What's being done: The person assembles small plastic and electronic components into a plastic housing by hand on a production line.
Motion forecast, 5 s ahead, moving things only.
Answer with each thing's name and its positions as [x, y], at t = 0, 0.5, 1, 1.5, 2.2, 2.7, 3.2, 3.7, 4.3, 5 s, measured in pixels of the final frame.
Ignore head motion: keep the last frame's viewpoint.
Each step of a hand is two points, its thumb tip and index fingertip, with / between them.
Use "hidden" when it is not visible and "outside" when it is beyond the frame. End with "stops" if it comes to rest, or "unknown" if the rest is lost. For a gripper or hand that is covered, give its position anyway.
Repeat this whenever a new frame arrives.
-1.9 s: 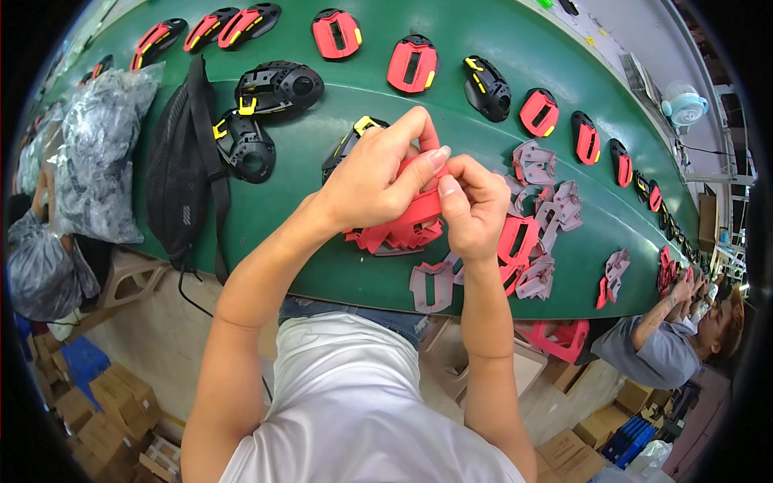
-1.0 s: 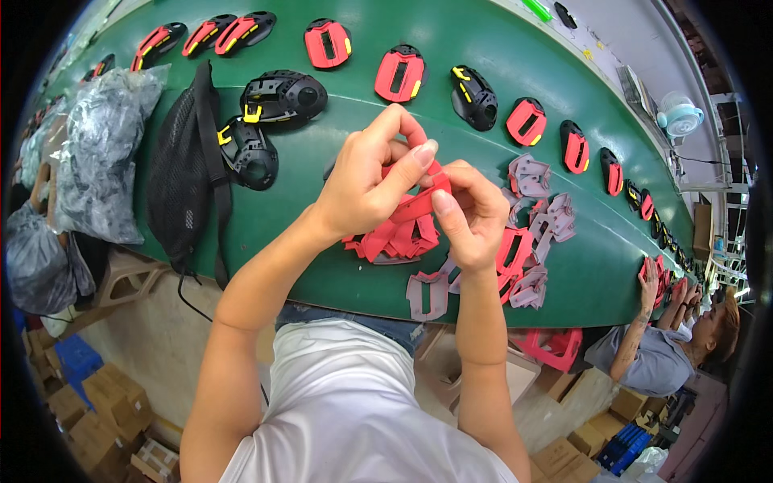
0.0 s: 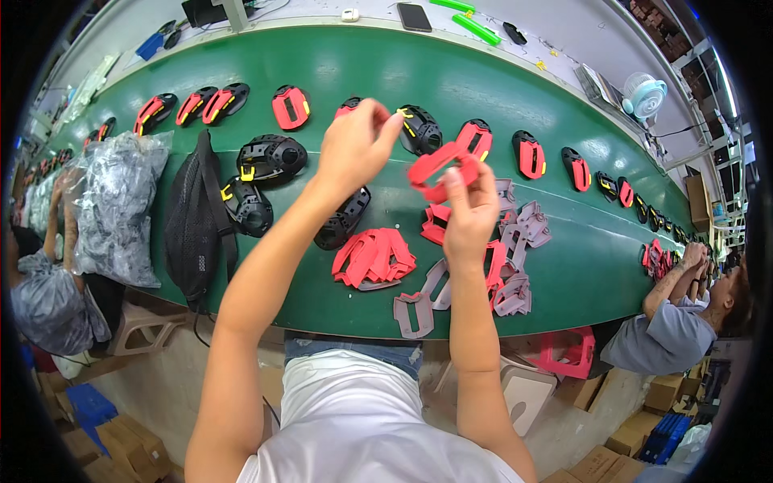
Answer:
red slotted plastic cover: [442, 171] [456, 165] [396, 185] [372, 195] [370, 207] [354, 197] [351, 201] [358, 206] [362, 208] [344, 138]
black oval housing with yellow clips: [419, 129] [424, 118] [382, 186] [366, 197] [373, 193] [359, 188] [355, 193] [363, 198] [363, 199] [346, 70]
left hand: [408, 115]/[392, 123] [436, 149]/[411, 91] [396, 204]/[388, 151] [381, 194]/[373, 186] [343, 179]/[362, 151] [351, 161]/[370, 168] [341, 156]/[364, 162] [346, 163]/[360, 168] [342, 158]/[361, 168] [386, 71]/[350, 62]
right hand: [450, 175]/[458, 159] [465, 162]/[470, 150] [408, 187]/[419, 160] [392, 201]/[390, 183] [392, 229]/[386, 208] [376, 213]/[386, 182] [371, 211]/[379, 193] [377, 216]/[385, 194] [376, 220]/[385, 196] [393, 202]/[401, 183]

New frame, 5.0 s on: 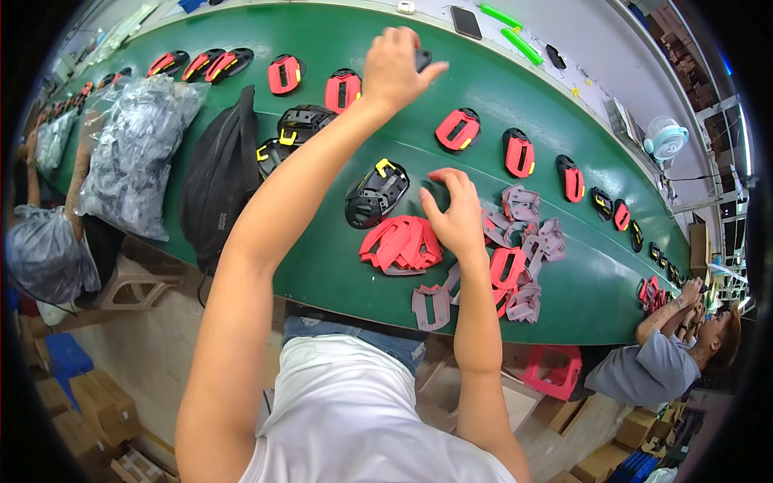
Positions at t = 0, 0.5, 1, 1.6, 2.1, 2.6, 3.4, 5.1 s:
red slotted plastic cover: [407, 122] [402, 79] stops
black oval housing with yellow clips: [418, 60] [411, 82] stops
red slotted plastic cover: [474, 221] [474, 221] [465, 180] [425, 199] [420, 220] [432, 213] [428, 211] [443, 220]
left hand: [447, 70]/[413, 53] [398, 208]/[373, 161] [439, 188]/[440, 174] [425, 180]/[426, 189] [428, 189]/[421, 197] [428, 187]/[425, 209] [431, 186]/[427, 188] [438, 218]/[441, 219]
right hand: [430, 194]/[440, 176] [471, 227]/[486, 199] [480, 185]/[481, 176] [442, 199]/[442, 190] [434, 196]/[431, 204] [454, 203]/[438, 211] [444, 200]/[437, 205] [460, 195]/[455, 214]

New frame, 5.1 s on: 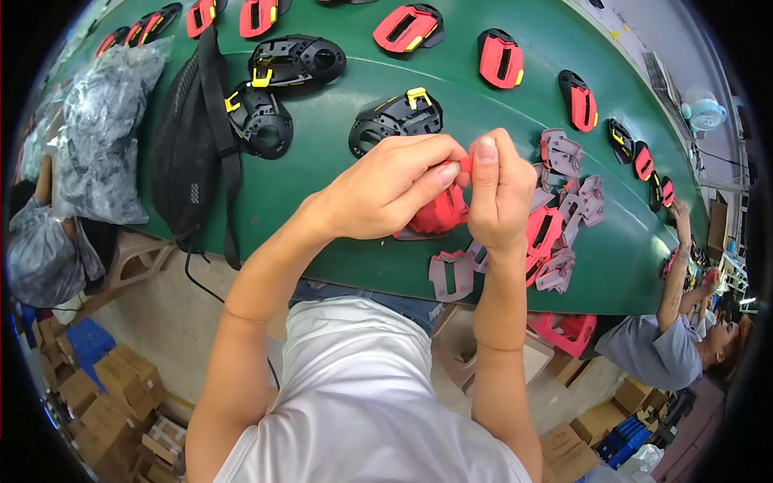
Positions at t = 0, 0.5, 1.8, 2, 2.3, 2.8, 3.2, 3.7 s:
red slotted plastic cover: [463, 171] [459, 171] [456, 162] [455, 163] [459, 160] [464, 163] [461, 157] [493, 114]
left hand: [456, 173]/[460, 171] [453, 171]/[450, 175] [461, 168]/[460, 148] [461, 169]/[458, 149] [462, 167]/[461, 147] [459, 163]/[462, 144] [457, 160]/[463, 148] [422, 131]/[394, 78]
right hand: [486, 140]/[478, 163] [474, 144]/[474, 163] [488, 136]/[474, 157] [491, 136]/[474, 157] [490, 135]/[475, 157] [499, 138]/[474, 160] [489, 138]/[471, 158] [518, 124]/[519, 103]

